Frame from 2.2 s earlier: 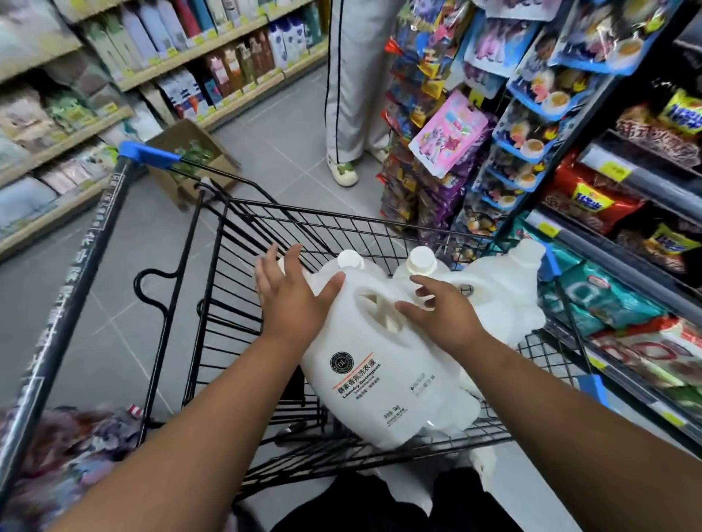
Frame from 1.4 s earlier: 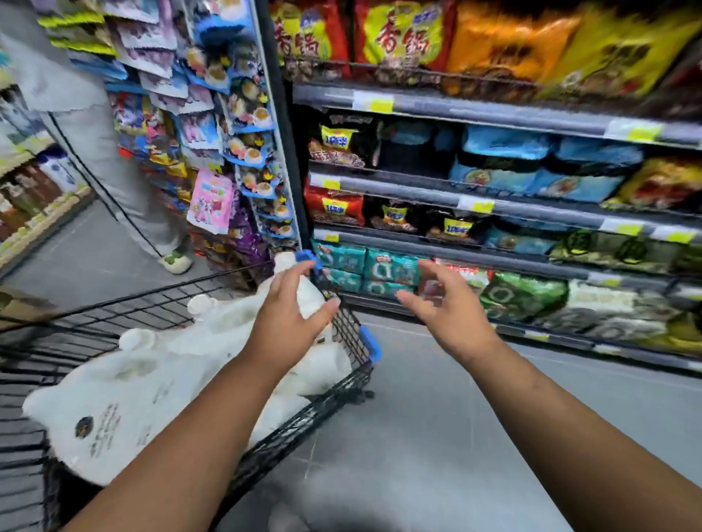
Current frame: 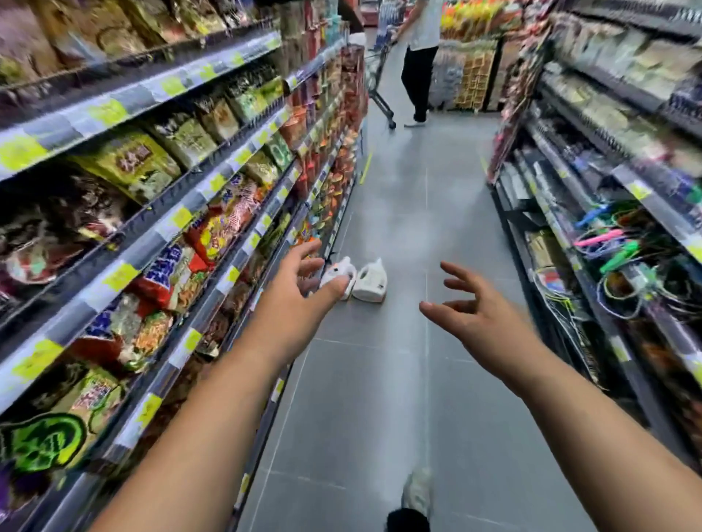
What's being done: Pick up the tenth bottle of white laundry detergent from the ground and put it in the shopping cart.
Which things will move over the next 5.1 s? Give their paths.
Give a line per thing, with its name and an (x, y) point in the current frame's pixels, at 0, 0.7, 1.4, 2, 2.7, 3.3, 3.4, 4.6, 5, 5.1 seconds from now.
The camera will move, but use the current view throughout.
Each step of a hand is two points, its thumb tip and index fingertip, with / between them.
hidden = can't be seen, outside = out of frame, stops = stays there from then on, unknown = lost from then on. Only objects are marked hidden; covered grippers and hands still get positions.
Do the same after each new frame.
white laundry detergent bottle: (371, 282) (371, 282) (371, 282) (371, 282) (373, 280) (368, 235) (367, 222) (497, 71) outside outside
left hand: (348, 271)/(328, 236) (357, 176)/(344, 169) (366, 201)/(350, 204) (363, 258)/(351, 263) (365, 285)/(356, 287) (358, 241)/(348, 243) (356, 226)/(345, 229) (602, 71)/(629, 62) unknown
right hand: (422, 295)/(440, 251) (388, 172)/(394, 163) (385, 201)/(384, 197) (381, 251)/(380, 247) (374, 267)/(374, 261) (372, 224)/(374, 218) (370, 209)/(371, 203) (483, 24)/outside (657, 160)/(541, 54) outside/(635, 123)

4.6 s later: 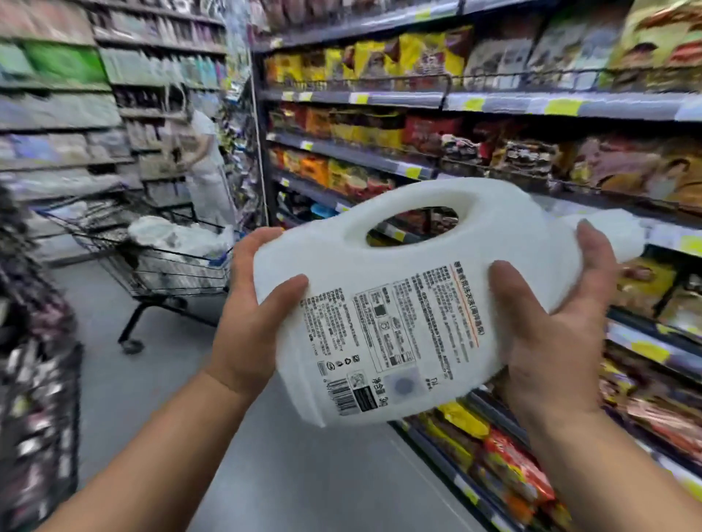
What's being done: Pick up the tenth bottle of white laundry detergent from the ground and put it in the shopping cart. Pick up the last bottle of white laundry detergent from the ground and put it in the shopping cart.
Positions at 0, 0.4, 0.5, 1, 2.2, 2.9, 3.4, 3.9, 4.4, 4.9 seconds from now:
white laundry detergent bottle: (417, 296) (225, 217) (211, 205) (171, 184) (188, 192) (187, 205) (187, 210) (187, 210) (182, 208) (169, 199)
left hand: (290, 279)/(271, 235) (152, 215)/(135, 195) (149, 206)/(129, 190) (125, 176)/(107, 168) (174, 187)/(173, 184) (185, 200)/(191, 202) (186, 211)/(195, 208) (185, 214)/(192, 208) (182, 214)/(187, 206) (186, 214)/(197, 204)
right hand: (482, 265)/(559, 219) (259, 190)/(295, 163) (244, 180)/(274, 154) (188, 160)/(209, 147) (206, 193)/(220, 190) (204, 215)/(216, 221) (204, 220)/(216, 228) (198, 223)/(215, 231) (188, 223)/(210, 228) (191, 217)/(213, 217)

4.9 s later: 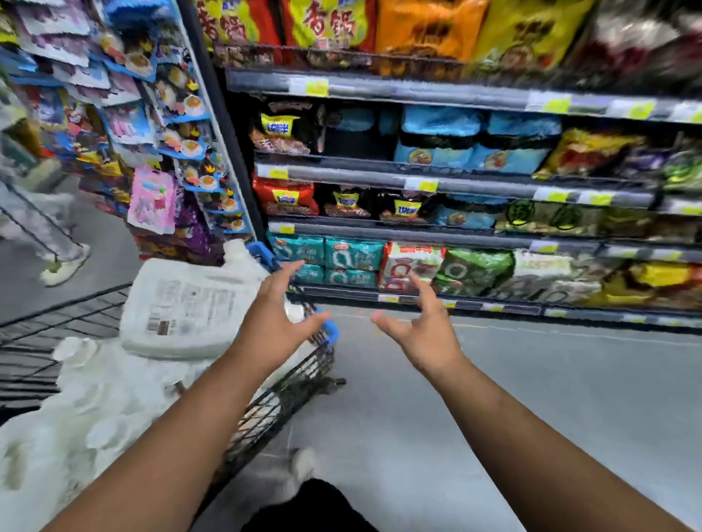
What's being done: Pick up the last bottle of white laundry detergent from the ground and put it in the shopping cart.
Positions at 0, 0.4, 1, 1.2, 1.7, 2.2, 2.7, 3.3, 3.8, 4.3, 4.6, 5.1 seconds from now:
left hand: (329, 313)/(307, 262) (670, 280)/(660, 214) outside outside outside outside outside outside outside outside outside outside
right hand: (371, 311)/(408, 269) outside outside outside outside outside outside outside outside outside outside outside

